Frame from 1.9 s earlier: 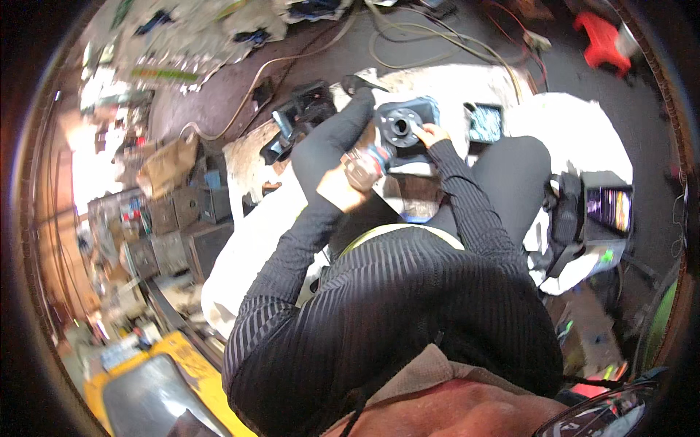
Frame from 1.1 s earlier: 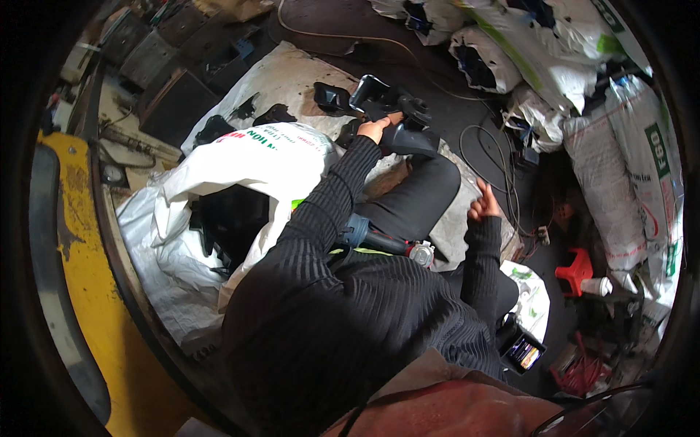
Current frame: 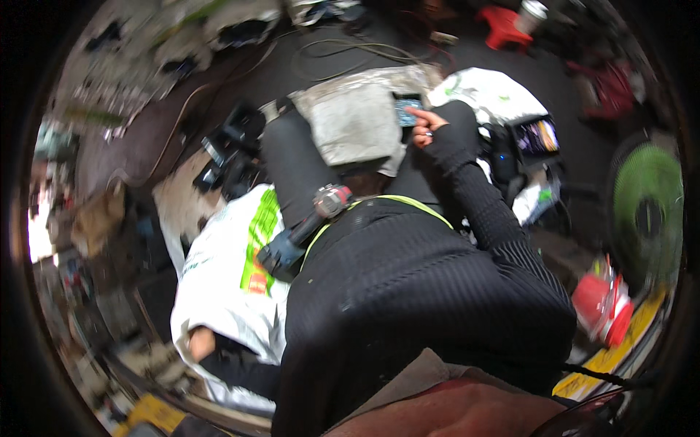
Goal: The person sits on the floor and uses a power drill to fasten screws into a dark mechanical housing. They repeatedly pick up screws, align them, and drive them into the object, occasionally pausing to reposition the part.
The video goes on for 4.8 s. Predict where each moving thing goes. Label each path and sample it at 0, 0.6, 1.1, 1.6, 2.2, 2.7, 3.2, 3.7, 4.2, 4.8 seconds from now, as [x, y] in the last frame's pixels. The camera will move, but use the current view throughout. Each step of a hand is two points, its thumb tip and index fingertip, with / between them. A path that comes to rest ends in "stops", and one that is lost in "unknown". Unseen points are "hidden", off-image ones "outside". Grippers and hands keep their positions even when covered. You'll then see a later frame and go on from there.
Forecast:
blue and red cordless drill: [310, 224] [310, 224] [310, 224] [310, 224] [310, 224] [310, 224] [322, 203] [293, 170] [316, 176] [330, 188]
black square horn housing: hidden [263, 91] [333, 125] [335, 126] [352, 125] stops
round black flange with holes: hidden hidden hidden hidden [448, 166] [348, 120] stops
left hand: [203, 320]/[196, 314] [192, 88]/[198, 74] [308, 111]/[308, 108] [304, 125]/[300, 118] [351, 131]/[347, 112] [292, 151]/[284, 134] [319, 223]/[309, 185] [314, 190]/[308, 151] [328, 191]/[327, 149] [332, 200]/[329, 159]
right hand: [419, 113]/[409, 110] [500, 165]/[488, 165] [485, 256]/[491, 258] [476, 257]/[483, 259] [464, 160]/[470, 162] [359, 117]/[364, 109] [354, 111]/[359, 106] [389, 135]/[378, 126] [381, 134]/[366, 132] [374, 140]/[362, 142]

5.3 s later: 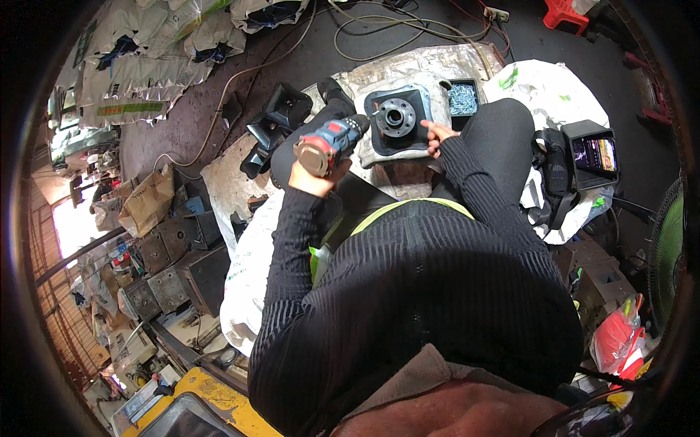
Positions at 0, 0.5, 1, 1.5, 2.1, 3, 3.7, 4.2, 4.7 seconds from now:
blue and red cordless drill: [329, 145] [344, 117] [339, 111] [340, 109] [340, 106] [340, 108] [356, 97] [356, 104] [345, 123]
left hand: [345, 167]/[341, 140] [354, 141]/[352, 112] [354, 132]/[349, 109] [352, 131]/[344, 113] [350, 128]/[342, 115] [347, 132]/[341, 121] [355, 125]/[355, 104] [354, 125]/[361, 102] [362, 145]/[359, 116]
right hand: [426, 127]/[421, 129] [404, 115]/[409, 120] [402, 108]/[407, 115] [400, 107]/[404, 113] [397, 103]/[402, 110] [398, 106]/[402, 113] [405, 113]/[411, 118] [407, 118]/[414, 123] [419, 109]/[419, 110]

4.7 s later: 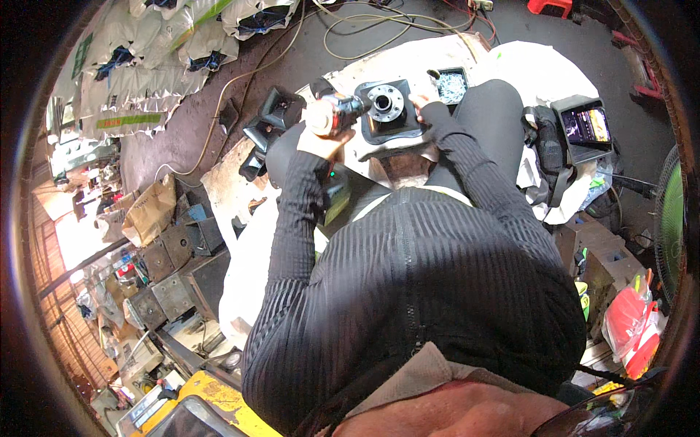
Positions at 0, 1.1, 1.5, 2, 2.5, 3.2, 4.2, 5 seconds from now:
blue and red cordless drill: [334, 116] [368, 178] [333, 142] [311, 148] [333, 135] [359, 113] [372, 106] [348, 146]
left hand: [352, 137]/[347, 108] [367, 190]/[363, 162] [348, 164]/[335, 144] [324, 164]/[323, 143] [345, 158]/[330, 131] [367, 140]/[358, 117] [369, 128]/[368, 112] [364, 166]/[360, 138]
right hand: [408, 100]/[408, 102] [407, 135]/[398, 127] [415, 106]/[411, 114] [397, 105]/[401, 113] [395, 106]/[400, 115] [391, 108]/[397, 116] [391, 109]/[397, 118] [418, 107]/[411, 101]

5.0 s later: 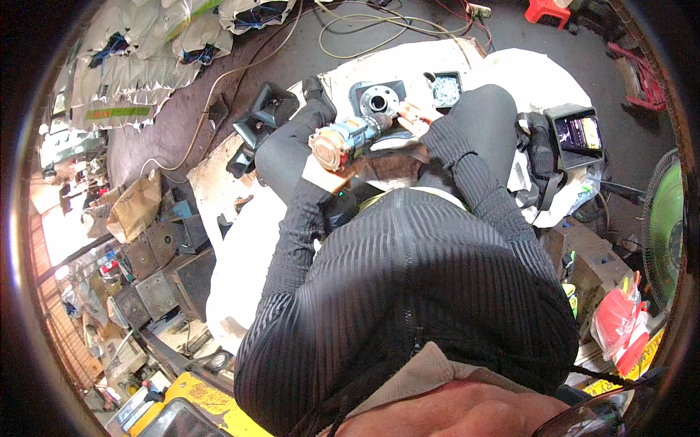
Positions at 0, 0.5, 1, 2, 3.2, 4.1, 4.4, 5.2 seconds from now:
blue and red cordless drill: [346, 141] [348, 154] [353, 164] [330, 118] [341, 119] [353, 149] [352, 149] [347, 108]
handful of small screws: [419, 121] [407, 126] [405, 129] hidden hidden [414, 127] [411, 126] hidden
left hand: [360, 161]/[358, 133] [357, 174]/[354, 151] [358, 176]/[352, 148] [342, 141]/[336, 119] [341, 138]/[346, 119] [367, 173]/[371, 139] [362, 170]/[363, 138] [356, 132]/[351, 107]
right hand: [416, 107]/[409, 100] [403, 113]/[396, 104] [396, 116]/[390, 106] [392, 111]/[395, 117] [391, 111]/[394, 117] [414, 102]/[402, 102] [411, 104]/[399, 104] [398, 109]/[399, 113]

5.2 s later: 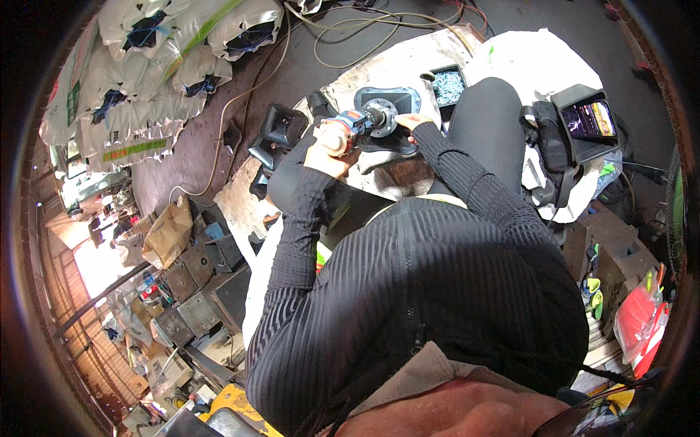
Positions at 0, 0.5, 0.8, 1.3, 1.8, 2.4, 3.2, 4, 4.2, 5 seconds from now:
blue and red cordless drill: [343, 130] [352, 110] [348, 113] [351, 119] [351, 179] [362, 221] stops
black square horn housing: [387, 118] [386, 118] [384, 118] [384, 120] [382, 123] [324, 134] [290, 167] [284, 163] [284, 163] hidden
round black flange with holes: [380, 117] [377, 120] [377, 122] [378, 124] [378, 115] [317, 136] [284, 176] hidden hidden hidden
left hand: [357, 153]/[348, 128] [358, 136]/[350, 115] [355, 138]/[351, 115] [357, 142]/[355, 118] [358, 194]/[351, 179] [320, 165]/[314, 156] [274, 355]/[283, 353] [290, 315]/[278, 312] [283, 323]/[270, 318] [260, 126]/[262, 92]
right hand: [397, 118]/[400, 121] [387, 126]/[395, 128] [385, 127]/[396, 131] [386, 129]/[396, 132] [390, 117]/[399, 122] [348, 124]/[361, 128] [286, 173]/[288, 163] [392, 128]/[388, 128] [407, 136]/[403, 136] [535, 125]/[525, 122]

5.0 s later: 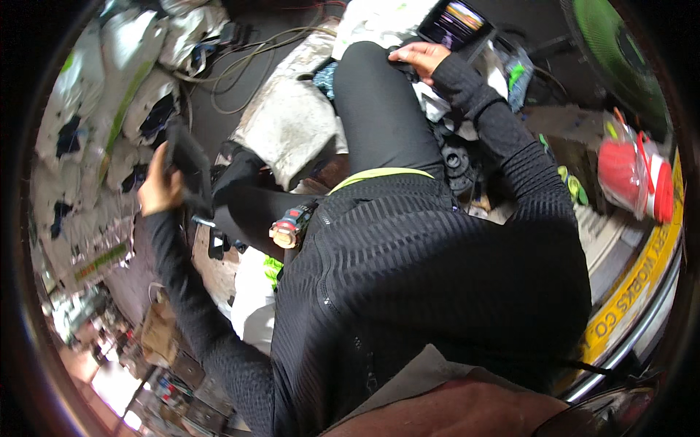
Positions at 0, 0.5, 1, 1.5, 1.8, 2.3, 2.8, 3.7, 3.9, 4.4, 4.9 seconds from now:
blue and red cordless drill: [291, 226] [291, 226] [291, 226] [291, 226] [291, 226] [291, 226] [291, 226] [247, 230] [228, 223] [256, 203] [251, 204]
black square horn housing: [188, 169] [280, 130] [286, 138] [289, 136] [288, 137] [300, 122] [287, 136] stops
round black flange with holes: hidden hidden hidden [438, 142] [304, 125] [297, 115] [285, 129] [276, 134] [267, 139] stops
handful of small screws: hidden hidden hidden hidden hidden hidden hidden hidden [312, 123] [304, 136] [299, 148]
left hand: [170, 179]/[162, 150] [321, 136]/[313, 116] [282, 159]/[265, 139] [286, 147]/[270, 129] [280, 142]/[259, 129] [283, 135]/[265, 129] [252, 171]/[236, 161] [270, 238]/[238, 221] [256, 229]/[233, 207] [282, 215]/[250, 179] [273, 216]/[251, 188]
right hand: [398, 56]/[390, 61] [452, 157]/[445, 147] [445, 144]/[434, 132] [452, 120]/[450, 109] [326, 106]/[327, 105] [295, 115]/[300, 115] [279, 124]/[284, 122] [292, 116]/[294, 115] [305, 118]/[292, 109] [292, 128]/[282, 119] [286, 138]/[275, 138]

